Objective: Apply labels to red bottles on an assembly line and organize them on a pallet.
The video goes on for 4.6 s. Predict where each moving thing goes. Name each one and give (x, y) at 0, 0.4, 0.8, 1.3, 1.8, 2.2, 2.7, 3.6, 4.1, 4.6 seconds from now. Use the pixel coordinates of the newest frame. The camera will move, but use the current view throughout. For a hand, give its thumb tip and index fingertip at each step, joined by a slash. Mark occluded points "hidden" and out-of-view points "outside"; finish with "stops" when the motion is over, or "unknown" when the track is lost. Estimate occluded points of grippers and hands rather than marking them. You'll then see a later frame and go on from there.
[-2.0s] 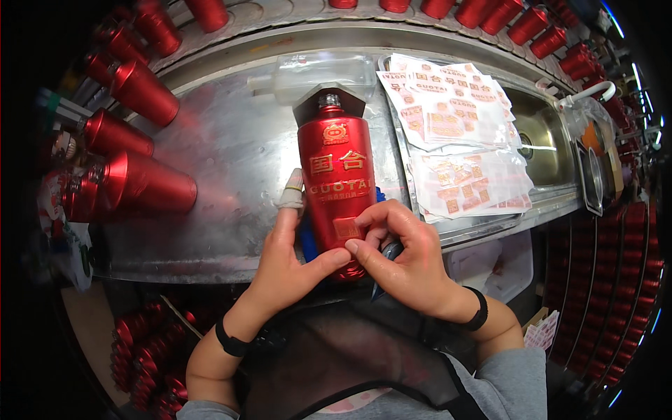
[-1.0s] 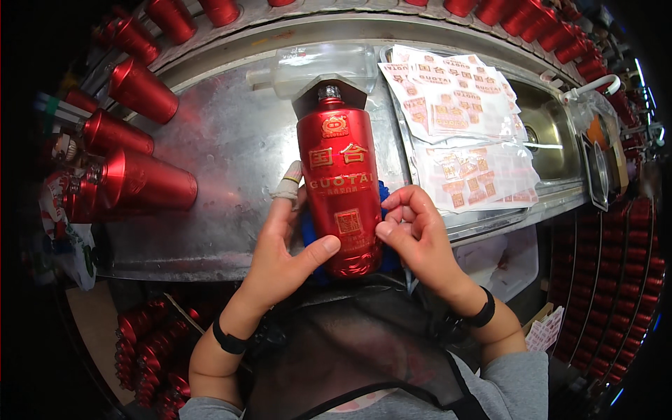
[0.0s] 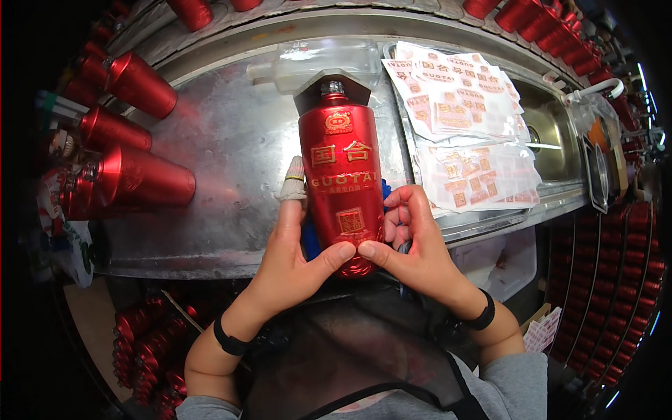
small square gold decal: (350, 223) (351, 224) (351, 224) (350, 223) (350, 223) (352, 223) (349, 225) (540, 151) (532, 149) (397, 257)
dark blue squeegee card: hidden hidden hidden hidden hidden hidden hidden (547, 185) (540, 176) (447, 237)
left hand: (357, 247)/(305, 162) (323, 237)/(282, 165) (301, 242)/(284, 167) (309, 249)/(289, 168) (290, 242)/(285, 164) (281, 242)/(291, 162) (296, 243)/(298, 162) (266, 195)/(268, 157) (273, 191)/(268, 159) (319, 209)/(294, 152)
right hand: (359, 245)/(387, 206) (376, 227)/(391, 196) (368, 216)/(385, 192) (376, 221)/(378, 198) (376, 220)/(373, 205) (384, 241)/(368, 216) (367, 229)/(353, 211) (545, 149)/(544, 144) (540, 151)/(543, 152) (425, 243)/(432, 235)

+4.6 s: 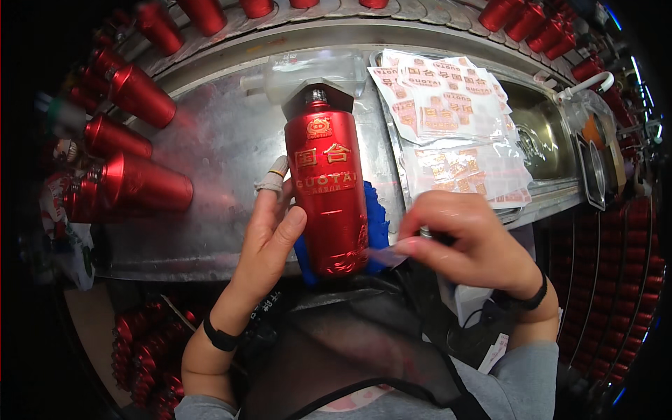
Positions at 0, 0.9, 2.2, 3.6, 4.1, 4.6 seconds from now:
small square gold decal: (383, 255) (341, 223) stops
left hand: (308, 208)/(287, 157) (338, 239)/(296, 172) (344, 252)/(298, 172) (339, 243)/(295, 174) (338, 234)/(299, 170) (335, 233)/(300, 170)
right hand: (410, 241)/(418, 233) (351, 244)/(376, 207) (339, 225)/(381, 206) (345, 226)/(379, 207) (345, 227)/(379, 209) (350, 221)/(377, 207)

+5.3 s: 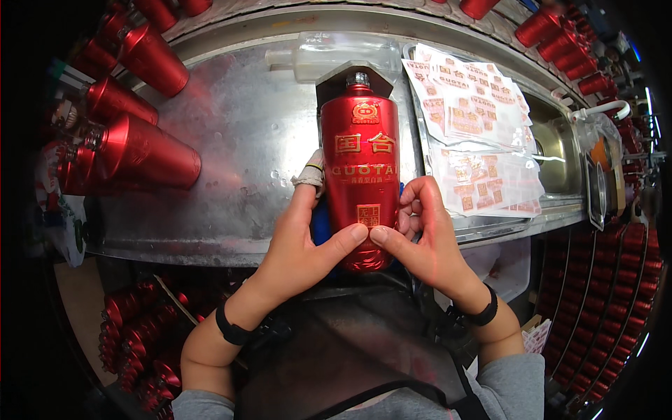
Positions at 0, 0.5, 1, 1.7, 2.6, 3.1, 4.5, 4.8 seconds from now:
dark blue squeegee card: hidden hidden hidden hidden hidden (438, 208) (344, 286) (411, 266)
left hand: (365, 230)/(330, 150) (355, 236)/(327, 157) (360, 246)/(329, 154) (369, 235)/(330, 152) (356, 241)/(321, 160) (358, 246)/(326, 164) (328, 240)/(320, 180) (356, 250)/(363, 208)
right hand: (374, 231)/(403, 202) (383, 233)/(404, 200) (380, 234)/(404, 203) (371, 221)/(406, 201) (381, 235)/(399, 207) (441, 190)/(440, 170) (359, 304)/(347, 301) (396, 273)/(404, 266)

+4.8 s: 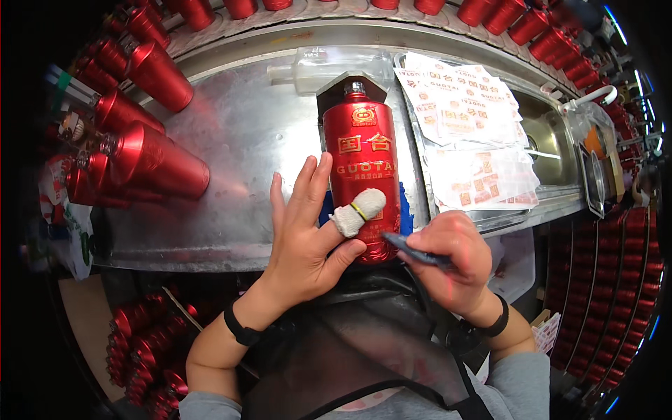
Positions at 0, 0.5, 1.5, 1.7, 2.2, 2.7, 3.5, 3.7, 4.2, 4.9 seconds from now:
red bottle with gold lettering: (361, 173) (361, 173) (361, 173) (361, 173) (388, 168) (394, 179) (489, 345) outside outside outside
small square gold decal: (378, 215) (378, 215) (378, 215) (378, 215) (393, 202) (398, 206) (523, 362) hidden hidden hidden
dark blue squeegee card: (416, 250) (402, 236) (396, 220) (408, 269) (442, 208) hidden hidden hidden hidden hidden
left hand: (364, 240)/(368, 200) (354, 257)/(345, 224) (353, 260)/(354, 231) (340, 246)/(342, 213) (349, 159)/(346, 140) (362, 97)/(368, 110) (433, 362)/(427, 313) outside outside outside
right hand: (403, 259)/(409, 248) (405, 227)/(417, 213) (406, 242)/(405, 234) (393, 273)/(400, 262) (429, 208)/(436, 200) (422, 253)/(439, 200) (518, 273)/(514, 258) (522, 281)/(494, 276) (450, 340)/(397, 369) (438, 304)/(391, 312)

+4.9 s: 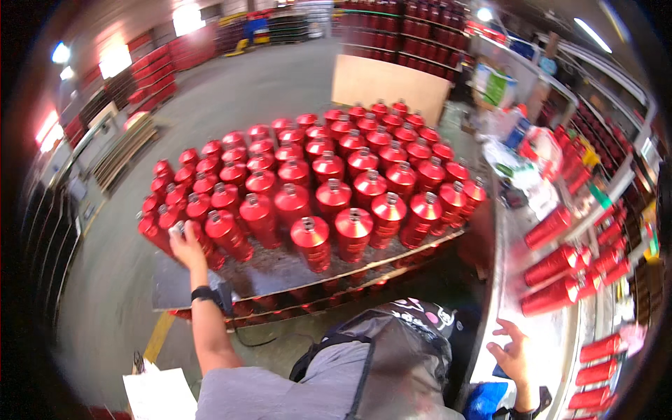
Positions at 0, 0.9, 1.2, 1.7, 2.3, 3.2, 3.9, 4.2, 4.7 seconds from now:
plain red bottle: (547, 228) (547, 228) (540, 220) (540, 224) (534, 297) (501, 340) stops
left hand: (190, 220)/(187, 225) (575, 241)/(571, 222) (563, 209)/(551, 191) (557, 206)/(557, 203) (571, 273)/(570, 283) (543, 327)/(543, 327) (545, 334)/(542, 341) (540, 330)/(543, 328) (532, 329)/(534, 334)
right hand: (489, 349)/(503, 322) (517, 388)/(533, 371) (509, 403)/(523, 396) (523, 367)/(535, 362) (506, 327)/(540, 324) (495, 331)/(527, 350) (497, 332)/(525, 357) (504, 348)/(527, 361) outside

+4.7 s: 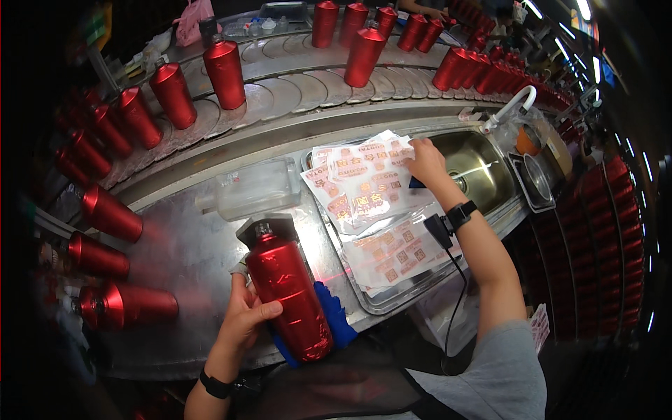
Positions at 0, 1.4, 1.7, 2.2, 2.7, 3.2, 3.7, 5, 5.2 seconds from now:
dark blue squeegee card: (417, 182) (468, 204) (459, 206) hidden hidden hidden hidden hidden hidden
left hand: (281, 305)/(257, 259) (282, 308)/(259, 258) (292, 301)/(252, 253) (264, 297)/(246, 261) (284, 301)/(251, 261) (283, 301)/(250, 262) (280, 300)/(252, 263) (266, 279)/(255, 254) (271, 280)/(252, 253)
right hand: (406, 160)/(408, 145) (461, 186)/(465, 185) (446, 173)/(449, 173) (292, 280)/(294, 271) (284, 267)/(291, 259) (280, 260)/(290, 253) (279, 260)/(290, 253) (294, 275)/(307, 249) (290, 280)/(306, 250)

